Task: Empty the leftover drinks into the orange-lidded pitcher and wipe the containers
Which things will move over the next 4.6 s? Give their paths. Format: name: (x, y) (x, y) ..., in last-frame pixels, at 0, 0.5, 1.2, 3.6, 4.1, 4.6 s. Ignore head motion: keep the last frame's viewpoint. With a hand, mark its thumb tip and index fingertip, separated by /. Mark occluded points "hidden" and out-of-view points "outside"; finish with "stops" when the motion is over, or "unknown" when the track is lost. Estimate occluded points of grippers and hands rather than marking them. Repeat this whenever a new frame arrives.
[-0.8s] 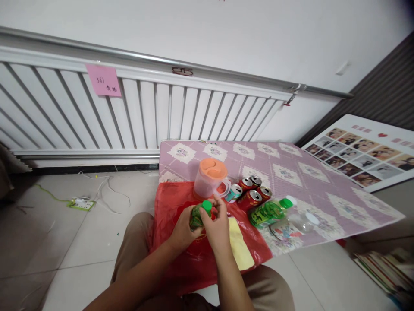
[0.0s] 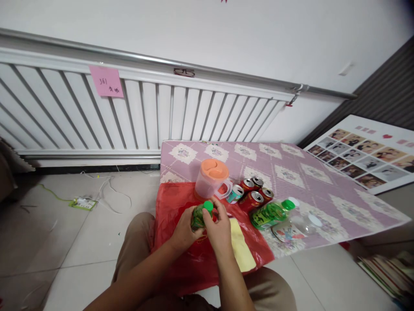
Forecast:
green bottle cap: (208, 206) (208, 207) (208, 206) hidden (223, 210) (223, 210)

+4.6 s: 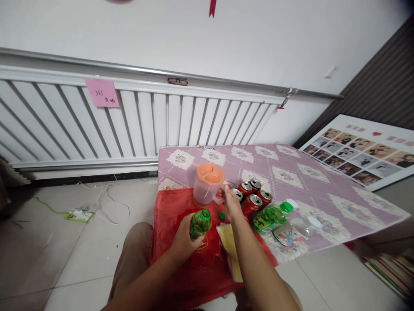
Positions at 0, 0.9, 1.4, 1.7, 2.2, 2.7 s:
orange-lidded clear pitcher: (208, 183) (249, 181) (257, 215) (249, 219) (243, 220) (241, 214)
right hand: (224, 185)/(220, 191) (287, 179)/(287, 195) (284, 200)/(285, 207) (268, 202)/(277, 212) (255, 198)/(265, 210) (245, 191)/(260, 202)

